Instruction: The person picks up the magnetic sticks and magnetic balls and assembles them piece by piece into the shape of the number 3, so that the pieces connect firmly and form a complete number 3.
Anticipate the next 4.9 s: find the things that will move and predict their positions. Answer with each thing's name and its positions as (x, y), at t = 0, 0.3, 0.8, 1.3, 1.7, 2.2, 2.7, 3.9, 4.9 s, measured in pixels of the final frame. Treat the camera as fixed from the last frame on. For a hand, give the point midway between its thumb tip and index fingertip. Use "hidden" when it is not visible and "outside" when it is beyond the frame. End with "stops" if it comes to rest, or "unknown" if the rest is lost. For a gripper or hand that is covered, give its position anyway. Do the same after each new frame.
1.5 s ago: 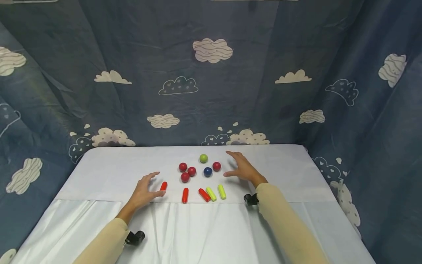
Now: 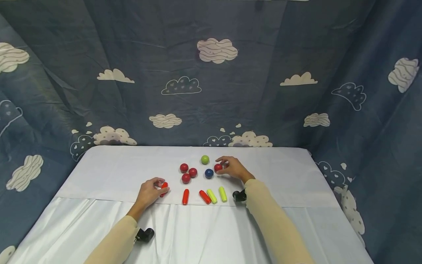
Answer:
red magnetic stick: (164, 189) (164, 188) (163, 186) (162, 185) (162, 186) (165, 189) (173, 198) (202, 218) (206, 220)
left hand: (173, 184) (172, 185) (172, 185) (172, 185) (171, 184) (175, 187) (183, 197) (210, 219) (214, 221)

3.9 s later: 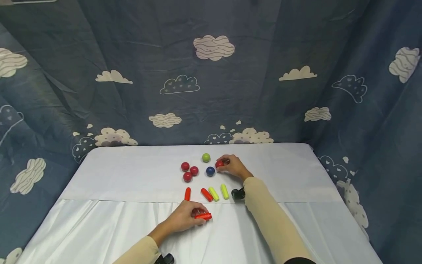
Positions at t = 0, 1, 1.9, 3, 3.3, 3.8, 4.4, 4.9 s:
red magnetic ball: (220, 165) (220, 165) (223, 163) (234, 187) (232, 194) (228, 204) (224, 213) (223, 216)
right hand: (222, 165) (223, 165) (226, 163) (236, 185) (235, 194) (231, 204) (227, 214) (227, 216)

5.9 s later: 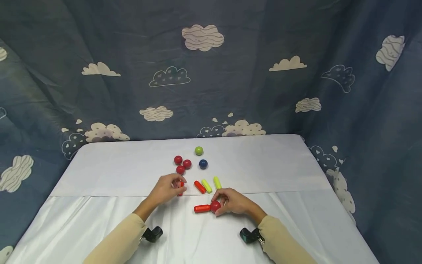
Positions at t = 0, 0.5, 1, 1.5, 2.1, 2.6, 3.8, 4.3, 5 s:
red magnetic ball: (181, 169) (179, 169) (179, 170) (176, 174) (175, 174) (181, 189) (188, 206) stops
left hand: (192, 185) (185, 170) (190, 171) (186, 173) (185, 174) (191, 190) (199, 207) (200, 208) (208, 207)

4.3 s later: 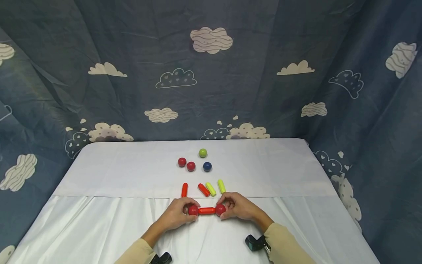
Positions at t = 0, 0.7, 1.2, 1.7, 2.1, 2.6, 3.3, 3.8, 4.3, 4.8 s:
yellow magnetic stick: (222, 186) (222, 186) (222, 186) (222, 186) (222, 186) (222, 185) (220, 189) (220, 193) (220, 196) (220, 198)
left hand: (205, 212) (213, 210) stops
right hand: (225, 210) (224, 210) (227, 202) (228, 181) (224, 181) (225, 182) (223, 184) (225, 188) stops

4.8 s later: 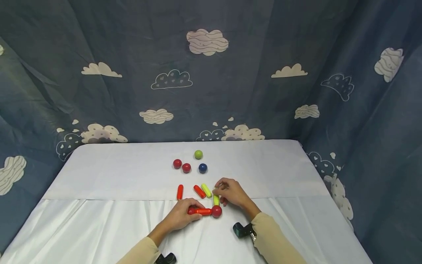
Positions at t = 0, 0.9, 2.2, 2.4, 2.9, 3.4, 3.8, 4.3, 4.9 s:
blue magnetic ball: (203, 168) (203, 168) (208, 170) (209, 172) (213, 176) (215, 177) (216, 181) stops
right hand: (220, 189) (214, 168) (210, 170) (213, 172) (215, 176) (218, 178) (218, 181) stops

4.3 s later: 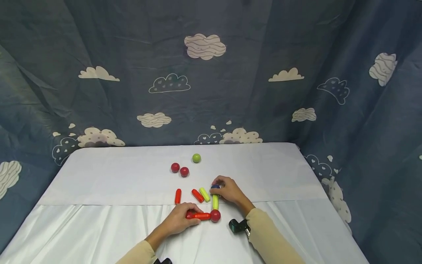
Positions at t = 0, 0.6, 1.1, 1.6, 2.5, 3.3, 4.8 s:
yellow magnetic stick: (204, 194) (204, 194) (204, 194) (204, 193) (204, 191) (205, 182) (214, 177)
right hand: (217, 187) (217, 185) (211, 187) (207, 189) (206, 186) (209, 175) (219, 170)

